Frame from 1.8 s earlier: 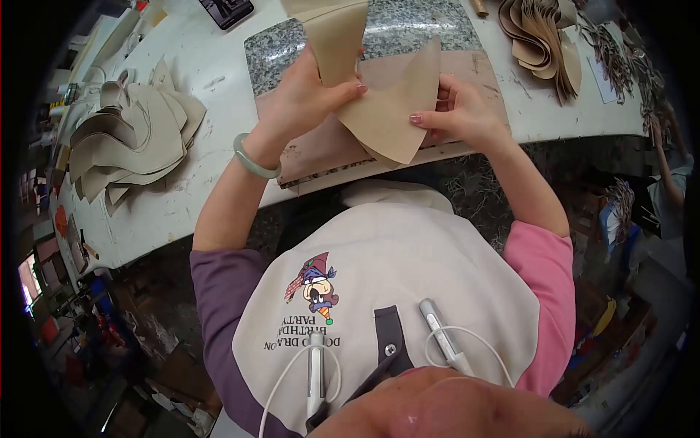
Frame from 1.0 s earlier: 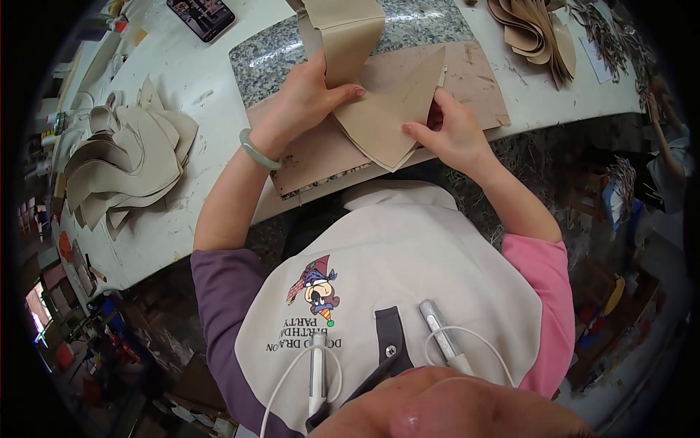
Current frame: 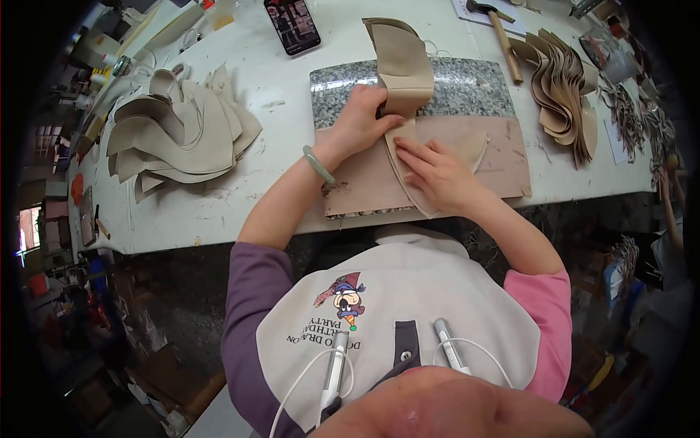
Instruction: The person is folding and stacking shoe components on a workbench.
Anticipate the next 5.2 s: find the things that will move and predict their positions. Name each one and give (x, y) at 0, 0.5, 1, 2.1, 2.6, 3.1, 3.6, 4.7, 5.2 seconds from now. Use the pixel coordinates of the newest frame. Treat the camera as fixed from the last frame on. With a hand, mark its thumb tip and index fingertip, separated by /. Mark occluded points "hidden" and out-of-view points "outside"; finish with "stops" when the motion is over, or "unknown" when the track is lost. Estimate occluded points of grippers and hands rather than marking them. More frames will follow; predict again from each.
tan curved shoe upper with lining: (402, 129) (404, 139) (406, 138) (406, 135) (401, 128) (392, 124) (377, 149) (427, 12) (434, 12)
left hand: (397, 122)/(394, 100) (399, 116)/(384, 90) (397, 116)/(382, 81) (395, 123)/(399, 91) (409, 101)/(404, 63) (378, 53)/(373, 50) (318, 97)/(318, 89) (228, 153)/(201, 133) (196, 154)/(190, 144)
right hand: (408, 176)/(400, 155) (400, 34)/(423, 31) (424, 77)/(432, 71) (411, 55)/(419, 53) (414, 55)/(422, 47) (395, 58)/(397, 48) (351, 94)/(346, 85) outside (596, 99)/(600, 101)

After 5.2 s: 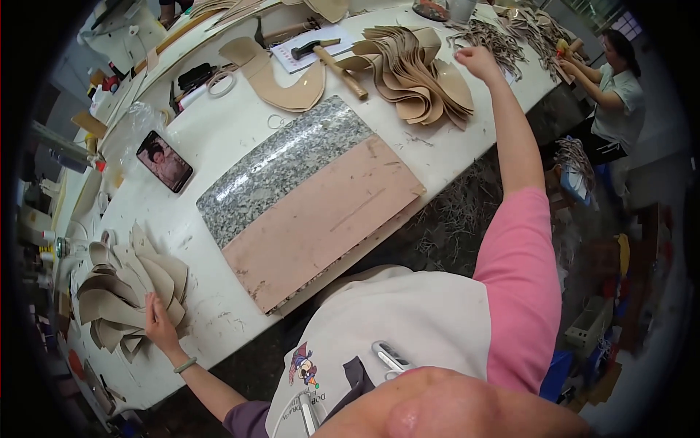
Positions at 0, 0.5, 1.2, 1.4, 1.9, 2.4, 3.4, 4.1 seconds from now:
pale beige curved shoe lining: (140, 276) (257, 245) (218, 152) stops
tan curved leather shoe upper: hidden (450, 86) (445, 32) (429, 11) (288, 185) (273, 228) (328, 220) (329, 223)
left hand: (155, 304)/(147, 297) (300, 255)/(298, 240) (375, 208)/(368, 194) (381, 175)/(377, 159) (316, 167)/(319, 142) (248, 236)/(205, 168) (302, 222)/(286, 180) (307, 229)/(289, 197)
right hand: (453, 55)/(460, 54) (442, 77)/(455, 74) (437, 34)/(460, 34) (424, 27)/(448, 16) (315, 143)/(301, 119) (290, 191)/(278, 225) (354, 214)/(348, 189) (356, 218)/(351, 189)

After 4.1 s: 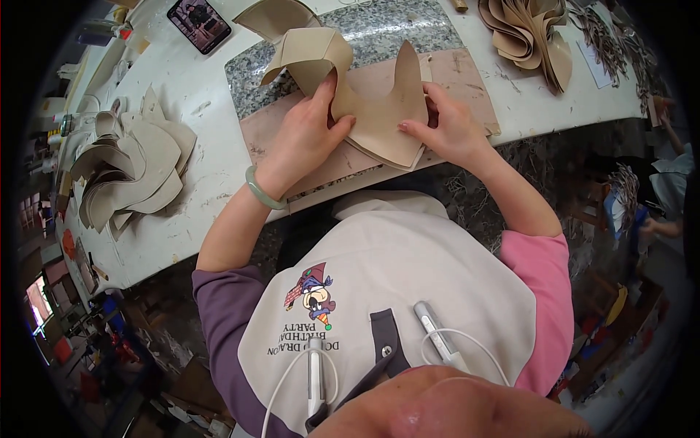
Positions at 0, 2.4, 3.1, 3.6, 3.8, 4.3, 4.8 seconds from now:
tan curved leather shoe upper: (374, 123) (338, 96) (345, 102) (355, 104) (352, 98) (350, 91) (343, 94)
left hand: (346, 122)/(335, 80) (279, 39)/(272, 22) (286, 37)/(276, 26) (340, 101)/(334, 79) (337, 97)/(325, 62) (334, 92)/(319, 45) (307, 70)/(295, 38)
right hand: (407, 128)/(411, 94) (314, 14)/(308, 5) (306, 20)/(292, 14) (303, 15)/(300, 8) (300, 12)/(300, 4) (304, 24)/(307, 8) (315, 43)/(314, 22)

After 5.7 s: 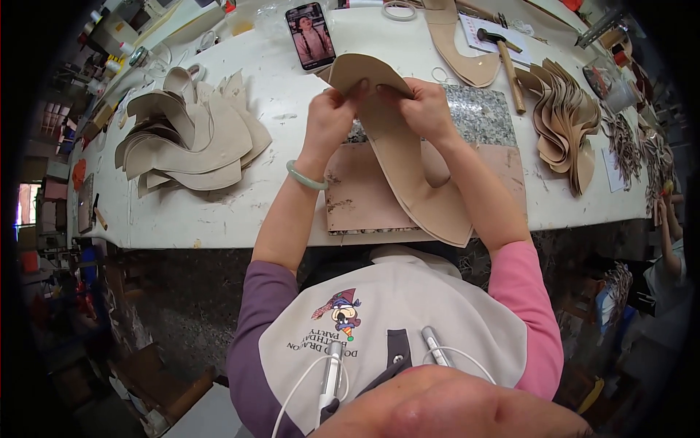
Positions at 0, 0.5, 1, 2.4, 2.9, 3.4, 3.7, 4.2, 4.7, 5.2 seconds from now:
tan curved leather shoe upper: (400, 159) (394, 163) (391, 163) (454, 38) stops
pale beige curved shoe lining: hidden hidden hidden (226, 134) (228, 131) (427, 175) (417, 163) (467, 214) stops
tan curved leather shoe upper: hidden hidden hidden hidden hidden (586, 114) (597, 110) (500, 79) (489, 98) (476, 86)
tan curved leather shoe upper: hidden hidden hidden hidden hidden hidden hidden (516, 68) (565, 68) (554, 111)
left hand: (359, 87)/(359, 94) (341, 79)/(344, 75) (340, 92)/(342, 80) (225, 171)/(206, 151) (200, 161)/(196, 133) (405, 222)/(417, 176) (447, 243)/(462, 211) (488, 86)/(492, 77) (460, 70)/(464, 67) (461, 62)/(448, 46)
right hand: (386, 95)/(385, 93) (379, 105)/(376, 102) (378, 88)/(367, 81) (550, 85)/(554, 83) (600, 131)/(590, 132) (597, 117)/(588, 111) (607, 116)/(609, 115) (501, 104)/(516, 70) (552, 74)/(573, 73) (507, 58)/(484, 58)

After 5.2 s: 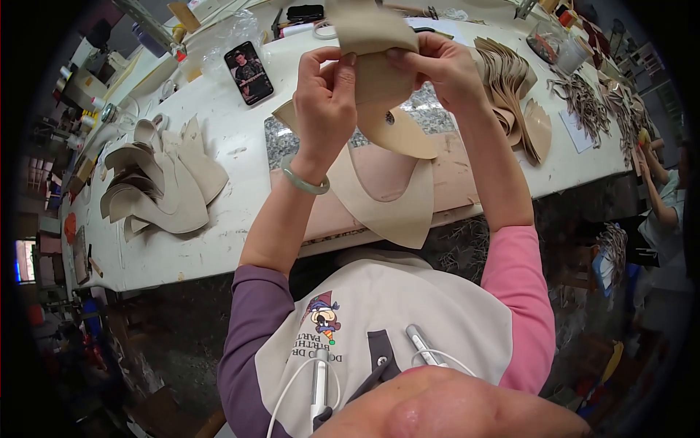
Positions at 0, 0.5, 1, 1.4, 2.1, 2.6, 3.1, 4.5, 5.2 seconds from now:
tan curved leather shoe upper: (377, 82) (348, 111) (361, 157) (386, 210) (387, 211) (352, 187) (348, 178) (361, 189) (382, 198)
tan curved leather shoe upper: (475, 68) (465, 101) stops
left hand: (353, 65)/(341, 54) (332, 74)/(345, 65) (321, 135)/(316, 115) (363, 200)/(349, 186) (364, 198)/(354, 176) (329, 142)/(321, 132) (317, 137)/(313, 118) (382, 242)/(376, 216) (376, 214)/(367, 183)
right hand: (399, 46)/(386, 52) (381, 59)/(375, 74) (406, 133)/(392, 129) (416, 206)/(419, 194) (437, 182)/(439, 172) (389, 251)/(379, 218) (360, 202)/(349, 181) (340, 123)/(327, 118) (341, 128)/(327, 121)

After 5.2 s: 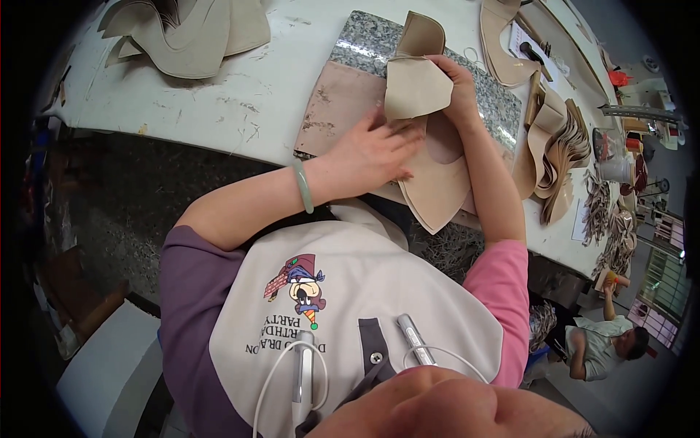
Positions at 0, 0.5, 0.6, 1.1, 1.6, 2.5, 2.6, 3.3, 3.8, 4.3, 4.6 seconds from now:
pale beige curved shoe lining: (421, 35) (421, 35) (421, 35) hidden hidden (376, 7) (373, 6) (338, 20) hidden hidden hidden
tan curved leather shoe upper: (421, 164) (414, 146) (413, 145) (409, 141) (399, 124) (402, 107) (400, 110) (395, 118) (396, 115) (394, 122) (392, 111)
left hand: (408, 175)/(420, 142) (406, 167)/(416, 112) (406, 165)/(418, 110) (402, 119)/(412, 75) (381, 63)/(374, 51) (385, 42)/(378, 51) (383, 45)/(376, 51) (376, 43)/(377, 45) (359, 15)/(360, 6) (354, 44)/(364, 26) (314, 27)/(329, 6)
right hand: (424, 75)/(417, 59) (437, 65)/(437, 56) (433, 64)/(436, 57) (426, 58)/(440, 45) (415, 79)/(421, 60) (423, 57)/(429, 40) (421, 57)/(428, 41) (406, 49)/(407, 44) (405, 50)/(403, 40) (398, 42)/(390, 24) (393, 75)/(387, 40)

